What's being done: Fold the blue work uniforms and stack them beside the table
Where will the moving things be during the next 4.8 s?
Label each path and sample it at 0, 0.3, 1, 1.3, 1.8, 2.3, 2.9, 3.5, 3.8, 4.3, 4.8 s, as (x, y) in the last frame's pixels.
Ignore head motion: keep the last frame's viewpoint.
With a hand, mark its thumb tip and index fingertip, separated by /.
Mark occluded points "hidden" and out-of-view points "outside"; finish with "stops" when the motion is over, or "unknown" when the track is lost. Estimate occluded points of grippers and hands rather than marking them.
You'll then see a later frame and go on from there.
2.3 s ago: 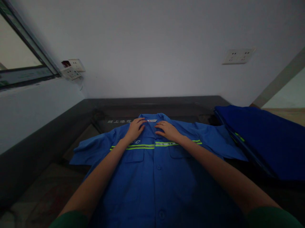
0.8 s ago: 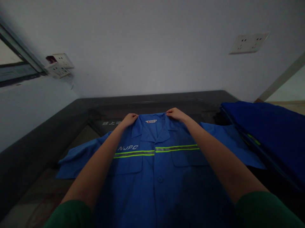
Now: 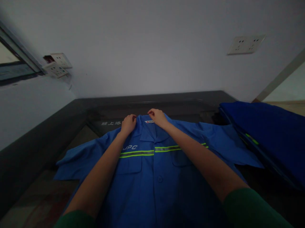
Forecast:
blue short-sleeved work shirt with yellow stripes: (159, 179) (159, 178) (159, 178) (159, 179) (160, 179) (159, 178) (156, 175) (156, 176) (158, 175) (158, 175) (158, 172)
left hand: (135, 118)/(136, 117) (137, 120)/(136, 118) (132, 121)/(133, 124) (133, 121)/(133, 123) (136, 121)/(134, 118) (146, 124)/(145, 117) (146, 126)/(141, 119) (137, 123)/(136, 116) (83, 140)/(76, 144) (72, 142)/(68, 141) (63, 146)/(63, 148)
right hand: (151, 115)/(148, 114) (139, 117)/(139, 114) (139, 117)/(138, 115) (140, 119)/(137, 118) (140, 117)/(139, 115) (158, 114)/(154, 115) (165, 122)/(164, 115) (162, 125)/(162, 118) (145, 126)/(145, 118) (127, 135)/(132, 126) (128, 132)/(132, 124)

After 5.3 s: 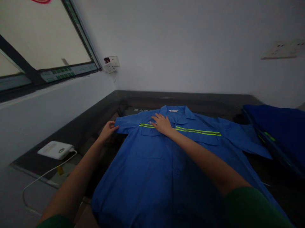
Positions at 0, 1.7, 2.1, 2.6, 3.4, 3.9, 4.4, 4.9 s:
blue short-sleeved work shirt with yellow stripes: (173, 151) (180, 172) (175, 155) (176, 155) (184, 166) (191, 168) (195, 170) (199, 182)
left hand: (119, 126)/(117, 123) (103, 226)/(102, 212) (104, 220)/(104, 210) unknown
right hand: (152, 123)/(152, 117) outside (163, 204)/(156, 200) (112, 136)/(112, 134) (171, 110)/(165, 106) (187, 117)/(180, 110) (195, 132)/(189, 128) outside/(183, 207)

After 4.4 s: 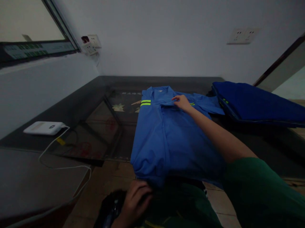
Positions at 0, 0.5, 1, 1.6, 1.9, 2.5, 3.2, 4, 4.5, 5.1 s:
right hand: (175, 103)/(171, 100) (170, 160)/(165, 145) (166, 171)/(163, 153) (164, 184)/(160, 175) (165, 186)/(157, 181) (181, 166)/(174, 167) (172, 109)/(168, 108) (171, 115)/(168, 115) (170, 114)/(165, 113) (170, 115)/(165, 113)

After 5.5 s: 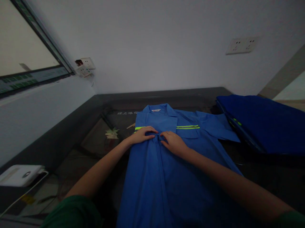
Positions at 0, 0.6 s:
right hand: (163, 141)/(161, 137) (158, 136)/(157, 132)

